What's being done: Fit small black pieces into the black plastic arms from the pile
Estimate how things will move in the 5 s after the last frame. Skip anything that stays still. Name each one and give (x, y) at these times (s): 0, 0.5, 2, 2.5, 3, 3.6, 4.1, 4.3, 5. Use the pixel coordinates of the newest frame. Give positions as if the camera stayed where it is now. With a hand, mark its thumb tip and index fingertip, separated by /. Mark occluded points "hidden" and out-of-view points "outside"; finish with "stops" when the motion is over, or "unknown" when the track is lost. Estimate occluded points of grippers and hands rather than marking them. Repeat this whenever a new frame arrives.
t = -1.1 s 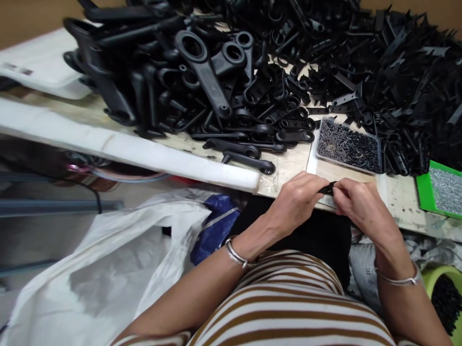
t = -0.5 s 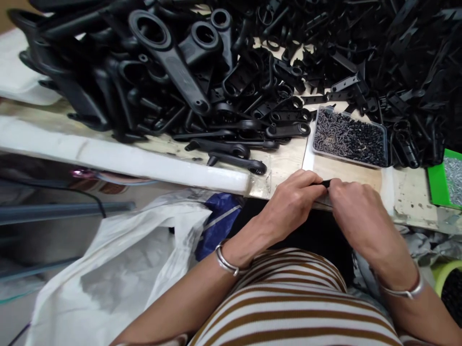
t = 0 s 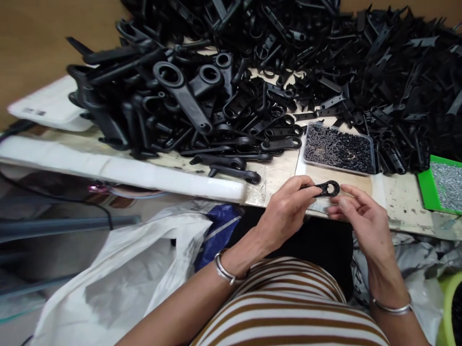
black plastic arm with ring end: (236, 173) (236, 173) (248, 173) (251, 174) (264, 171) (322, 186) (319, 186) stops
left hand: (312, 196)/(324, 194) (313, 202)/(335, 198) (238, 166)/(248, 172) (235, 168)/(249, 172) (250, 166)/(258, 172) (315, 193)/(325, 179) (310, 190)/(318, 179) (311, 190)/(317, 181) (311, 189)/(315, 184)
right hand: (340, 197)/(340, 187) (340, 199)/(340, 180) (384, 172)/(380, 159) (378, 161)/(372, 154) (389, 182)/(393, 161) (357, 194)/(352, 180) (341, 195)/(335, 187) (330, 192)/(324, 188) (329, 198)/(327, 205)

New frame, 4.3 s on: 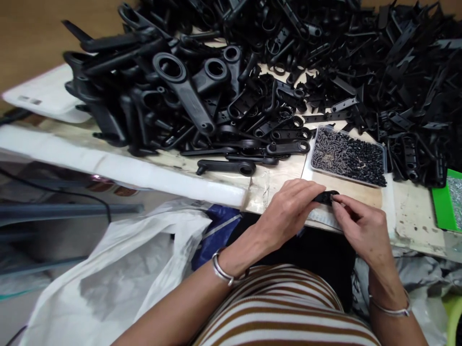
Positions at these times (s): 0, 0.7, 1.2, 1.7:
right hand: (336, 204)/(331, 199) (335, 210)/(333, 217) (337, 211)/(338, 220) (359, 193)/(350, 190)

